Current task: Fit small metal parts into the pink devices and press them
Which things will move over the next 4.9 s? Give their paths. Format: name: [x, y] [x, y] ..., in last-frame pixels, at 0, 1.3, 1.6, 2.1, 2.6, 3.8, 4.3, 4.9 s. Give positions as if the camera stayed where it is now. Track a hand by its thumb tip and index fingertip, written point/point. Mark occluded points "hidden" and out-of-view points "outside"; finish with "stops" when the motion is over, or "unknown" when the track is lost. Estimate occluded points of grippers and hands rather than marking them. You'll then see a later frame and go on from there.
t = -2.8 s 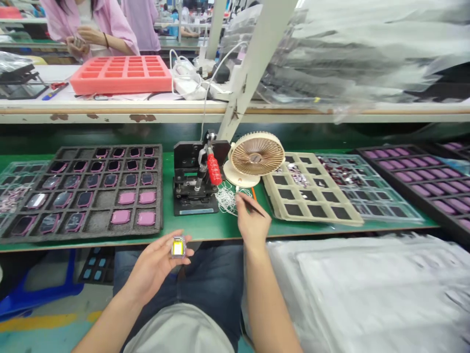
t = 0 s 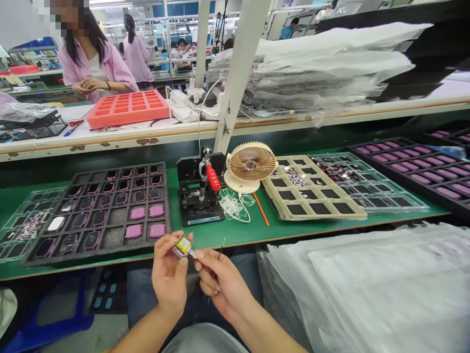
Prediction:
pink smartwatch body: [183, 246] [185, 252] [202, 259] [228, 284] [252, 303] [212, 271] [209, 263] [207, 261]
black tweezers: [220, 252] hidden [232, 284] [268, 295] [308, 306] [243, 314] [226, 307] [225, 278]
pink back cover: hidden hidden hidden outside [276, 284] [212, 269] [209, 262] [207, 260]
left hand: [182, 256]/[175, 242] [183, 260]/[179, 247] [196, 255]/[196, 247] [227, 278]/[223, 268] [249, 295]/[250, 283] [212, 283]/[210, 257] [208, 270]/[207, 252] [203, 257]/[202, 250]
right hand: [198, 250]/[199, 265] [189, 258]/[195, 262] [222, 279]/[226, 286] outside [290, 284]/[290, 290] [222, 284]/[215, 274] [218, 281]/[209, 268] [211, 267]/[216, 277]

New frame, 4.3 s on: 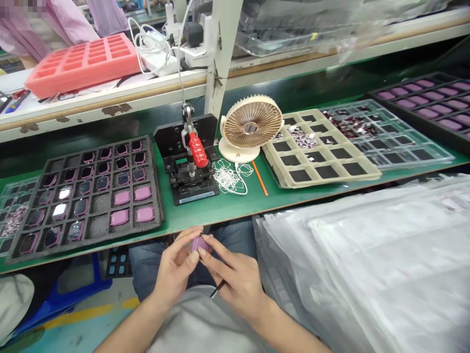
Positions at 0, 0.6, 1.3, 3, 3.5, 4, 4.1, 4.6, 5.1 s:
pink smartwatch body: [200, 245] [200, 241] [200, 198] hidden hidden hidden hidden [190, 183] hidden
pink smartwatch body: hidden hidden hidden [178, 203] [133, 204] [99, 204] stops
black tweezers: [218, 288] [218, 257] [224, 186] [199, 218] [196, 161] [192, 56] [185, 60] [203, 132] [215, 180]
pink back cover: [200, 244] [200, 240] [200, 198] hidden hidden hidden hidden [190, 183] hidden
red toggle press lever: [198, 150] [198, 150] [197, 150] [176, 80] [176, 80] [176, 80] [176, 80] [181, 80] [194, 150]
left hand: [199, 253]/[197, 234] [194, 239]/[194, 230] [198, 201]/[203, 195] [199, 189]/[198, 181] [200, 186]/[199, 180] [196, 187]/[198, 179] [192, 189]/[197, 179] [193, 216]/[201, 201] [85, 208]/[84, 199]
right hand: [211, 261]/[200, 251] [203, 248]/[209, 256] [204, 170]/[199, 149] [175, 212]/[171, 198] [95, 209]/[95, 208] [173, 57]/[177, 70] [173, 64]/[176, 69] [178, 100]/[164, 47] unknown

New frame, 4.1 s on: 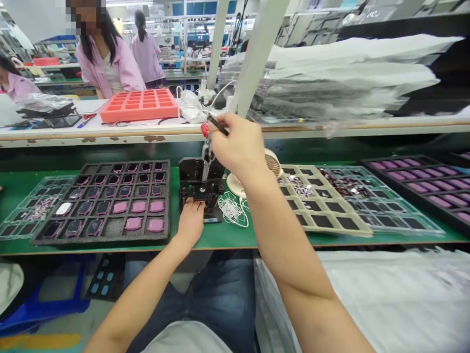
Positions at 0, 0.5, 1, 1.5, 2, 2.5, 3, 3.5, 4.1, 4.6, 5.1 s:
pink smartwatch body: [102, 207] [102, 207] [97, 205] [91, 204] [173, 246] [176, 248] [180, 249] [181, 243] [192, 258] [190, 263] [191, 264]
black tweezers: [217, 125] [220, 168] [223, 205] [225, 237] [207, 263] [210, 265] [212, 267] [229, 252] [263, 215] [299, 199] [309, 198]
red toggle press lever: [206, 129] [215, 137] [212, 179] stops
left hand: [199, 211]/[205, 204] [197, 235]/[207, 223] [107, 207]/[109, 200] [91, 203]/[94, 193] [177, 242]/[177, 236] [183, 243]/[183, 238] [182, 244]/[186, 235] [179, 239]/[182, 234] [193, 252]/[198, 246] [192, 258]/[197, 251] [191, 260]/[197, 253]
right hand: [210, 126]/[210, 127] [211, 147]/[210, 121] unknown

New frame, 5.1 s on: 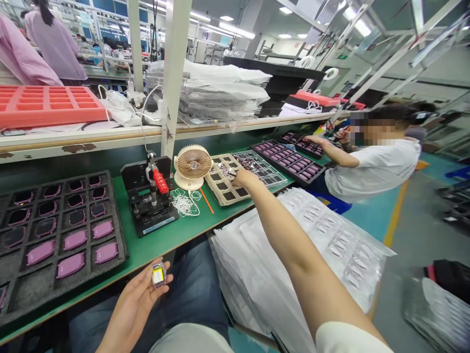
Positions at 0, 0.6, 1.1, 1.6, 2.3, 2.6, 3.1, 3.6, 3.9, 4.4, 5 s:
pink smartwatch body: [158, 274] [157, 265] [163, 267] [164, 267] [171, 268] [180, 277] [204, 281] [197, 281] [217, 284] [176, 280] [168, 270]
black tweezers: [232, 179] [238, 177] [178, 276] [175, 279] [188, 271] [199, 284] [315, 246] [282, 258] [259, 267] [201, 259] [196, 285]
pink back cover: hidden hidden hidden hidden hidden hidden hidden [330, 212] [238, 257] [182, 268] [168, 270]
left hand: [157, 270]/[161, 260] [153, 259]/[156, 253] [161, 259]/[161, 255] [163, 260]/[161, 257] [170, 272]/[165, 257] [178, 281]/[176, 265] [199, 275]/[199, 268] [196, 272]/[192, 263] [214, 279]/[215, 269] [172, 278]/[180, 266] [168, 280]/[166, 258]
right hand: [232, 182]/[236, 179] [233, 181]/[232, 182] [177, 270]/[167, 272] [177, 270]/[167, 271] [178, 279]/[173, 263] [185, 290]/[181, 269] [302, 244]/[295, 240] [319, 214]/[326, 215] [247, 252]/[246, 254] [188, 268]/[185, 270] [176, 279]/[171, 270]

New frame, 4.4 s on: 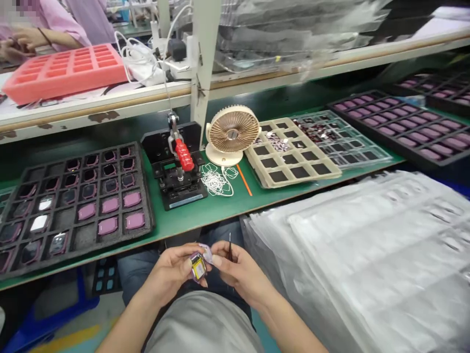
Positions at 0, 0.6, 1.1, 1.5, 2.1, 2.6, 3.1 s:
pink smartwatch body: [198, 266] [190, 253] [187, 242] [193, 254] [197, 238] [192, 211] [184, 218]
black tweezers: [230, 249] [221, 277] [209, 271] [212, 268] [210, 227] hidden hidden
pink back cover: [206, 253] [190, 252] [187, 241] [193, 253] [197, 238] [192, 211] [184, 218]
left hand: [194, 263]/[204, 251] [189, 262]/[190, 239] [183, 243]/[184, 230] [189, 252]/[194, 245] [193, 242]/[200, 228] [193, 209]/[197, 207] [180, 222]/[185, 212]
right hand: [214, 256]/[210, 255] [199, 263]/[193, 254] [196, 255]/[191, 243] [197, 261]/[192, 256] [198, 225]/[206, 242] [184, 149]/[173, 129] [187, 191]/[179, 186]

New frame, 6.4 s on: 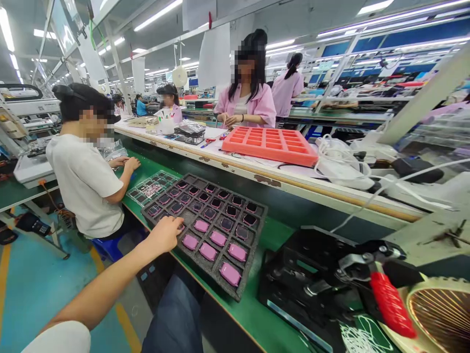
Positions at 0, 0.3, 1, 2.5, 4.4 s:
pink smartwatch body: [178, 228] [202, 247] [268, 331] outside outside
left hand: [182, 229]/[185, 222] [189, 240]/[198, 233] [265, 335]/[262, 318] outside outside

